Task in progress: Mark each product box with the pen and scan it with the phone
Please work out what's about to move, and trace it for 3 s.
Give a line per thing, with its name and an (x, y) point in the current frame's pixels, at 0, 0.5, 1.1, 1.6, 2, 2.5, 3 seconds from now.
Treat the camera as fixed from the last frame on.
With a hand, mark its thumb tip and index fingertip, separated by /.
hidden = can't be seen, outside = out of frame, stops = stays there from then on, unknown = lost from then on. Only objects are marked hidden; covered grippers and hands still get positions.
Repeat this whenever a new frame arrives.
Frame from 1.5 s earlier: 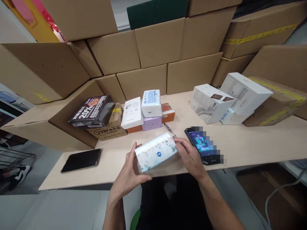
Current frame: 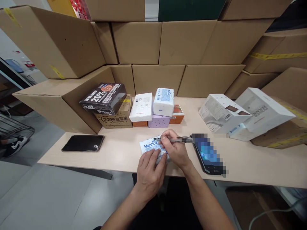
floral Manhua tissue pack: (153, 147) (152, 147) (160, 145) (160, 142) (160, 142) (159, 145) (159, 145)
black and clear pen: (177, 140) (173, 141) (198, 146) (182, 152) stops
rugged black scanner phone: (208, 154) (208, 154) (208, 154) (208, 154) (205, 152) (193, 157) (162, 167)
left hand: (162, 162)/(167, 154) (163, 162)/(166, 155) (158, 158)/(165, 152) (156, 154)/(163, 148) (156, 159)/(164, 154) (155, 166)/(159, 157) (145, 148)/(158, 142)
right hand: (162, 135)/(162, 139) (159, 138)/(161, 143) (184, 135)/(182, 132) (187, 150)/(179, 138) (197, 159)/(214, 150) (185, 166)/(207, 150) (161, 177)/(174, 161)

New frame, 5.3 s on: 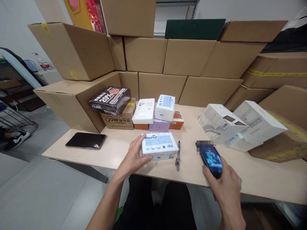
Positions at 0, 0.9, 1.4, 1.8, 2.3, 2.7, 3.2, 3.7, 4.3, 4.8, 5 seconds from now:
floral Manhua tissue pack: (160, 146) (126, 134) stops
white Super Meal chocolate box: (222, 124) (219, 123) (194, 132) (168, 141) (170, 135) (175, 142) (167, 156) (167, 158) (169, 155) (166, 151) (174, 151)
left hand: (150, 157)/(145, 135) (141, 152)/(145, 146) (142, 149)/(141, 142) (130, 149)/(131, 144) (137, 151)/(138, 145) (136, 152)/(137, 144) (137, 161)/(144, 151) (143, 160)/(146, 151) (148, 164)/(146, 147) (161, 176)/(155, 153) (178, 204)/(171, 165)
right hand: (206, 165)/(220, 157) (218, 123)/(237, 118) unknown

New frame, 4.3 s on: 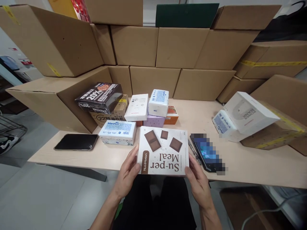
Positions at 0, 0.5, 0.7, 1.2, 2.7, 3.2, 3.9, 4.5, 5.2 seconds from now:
black and clear pen: (193, 150) (193, 150) (193, 150) (193, 150) (243, 158) (207, 132) (198, 133) (201, 132) (191, 149)
white Super Meal chocolate box: (163, 151) (160, 149) (168, 149) (173, 150) (165, 144) (163, 145) (163, 145) (164, 144) (167, 144)
left hand: (141, 163)/(139, 145) (154, 175)/(147, 152) (172, 202)/(163, 164) (150, 158)/(138, 139) (156, 159)/(143, 136) (156, 159)/(143, 136) (156, 160)/(142, 136) (155, 159)/(143, 137) (154, 156)/(143, 136)
right hand: (186, 166)/(185, 152) (184, 174)/(182, 160) (167, 179)/(191, 162) (173, 173)/(189, 152) (225, 146)/(230, 143) (183, 127)/(181, 133) (178, 130)/(176, 135) (181, 129)/(180, 134) (187, 151)/(180, 148)

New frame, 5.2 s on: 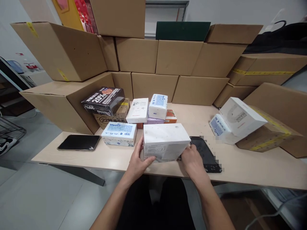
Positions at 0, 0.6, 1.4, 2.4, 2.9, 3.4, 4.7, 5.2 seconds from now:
black and clear pen: (190, 145) (186, 158) stops
rugged black scanner phone: (206, 155) (201, 152) hidden (177, 166) (177, 162) (226, 158) (219, 154) (219, 154)
white Super Meal chocolate box: (166, 142) (164, 143) (164, 143) (164, 143) (164, 143) (164, 143) hidden (182, 114)
left hand: (154, 156)/(143, 137) (145, 156)/(134, 142) (172, 184)/(167, 153) (162, 172)/(154, 141) (159, 169)/(153, 142) (140, 155)/(125, 139) (168, 158)/(160, 136) (160, 155)/(160, 146)
right hand: (185, 152)/(178, 149) (197, 159)/(211, 149) unknown

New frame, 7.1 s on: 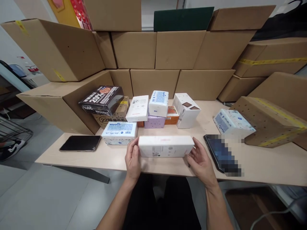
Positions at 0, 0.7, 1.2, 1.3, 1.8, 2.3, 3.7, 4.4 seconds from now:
black and clear pen: (188, 161) (188, 161) (196, 143) (201, 148) (223, 157) (210, 147) (192, 150) (188, 151)
flat white power bank box: (166, 146) (164, 148) (172, 151) (170, 151) (169, 152) (171, 150) (159, 145) (159, 145)
left hand: (134, 147)/(138, 139) (133, 151)/(137, 140) (152, 165)/(151, 152) (150, 165)/(150, 154) (150, 163)/(152, 161) (169, 161)/(170, 156) (163, 161)/(169, 157) (165, 164)/(172, 160)
right hand: (186, 154)/(191, 139) (189, 153)/(188, 143) (194, 149)/(190, 141) (200, 149)/(195, 143) (213, 151)/(214, 151) (198, 141)/(198, 142) (197, 153)/(187, 141) (210, 159)/(233, 152)

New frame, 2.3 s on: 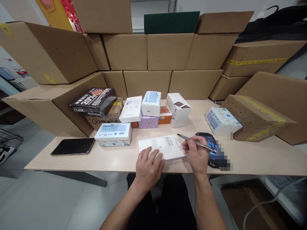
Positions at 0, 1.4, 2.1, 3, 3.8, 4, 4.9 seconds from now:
black and clear pen: (197, 143) (184, 148) (180, 149) stops
rugged black scanner phone: (213, 150) (213, 150) (210, 149) (198, 148) (176, 146) stops
flat white power bank box: (162, 148) (150, 144) stops
left hand: (162, 160)/(163, 155) (157, 160)/(162, 155) (159, 163)/(165, 158) (163, 156)/(168, 151) (168, 156)/(165, 140) stops
right hand: (189, 139)/(190, 139) (189, 151)/(181, 139) (202, 155)/(223, 148) (193, 156)/(213, 146) (173, 156)/(189, 145) stops

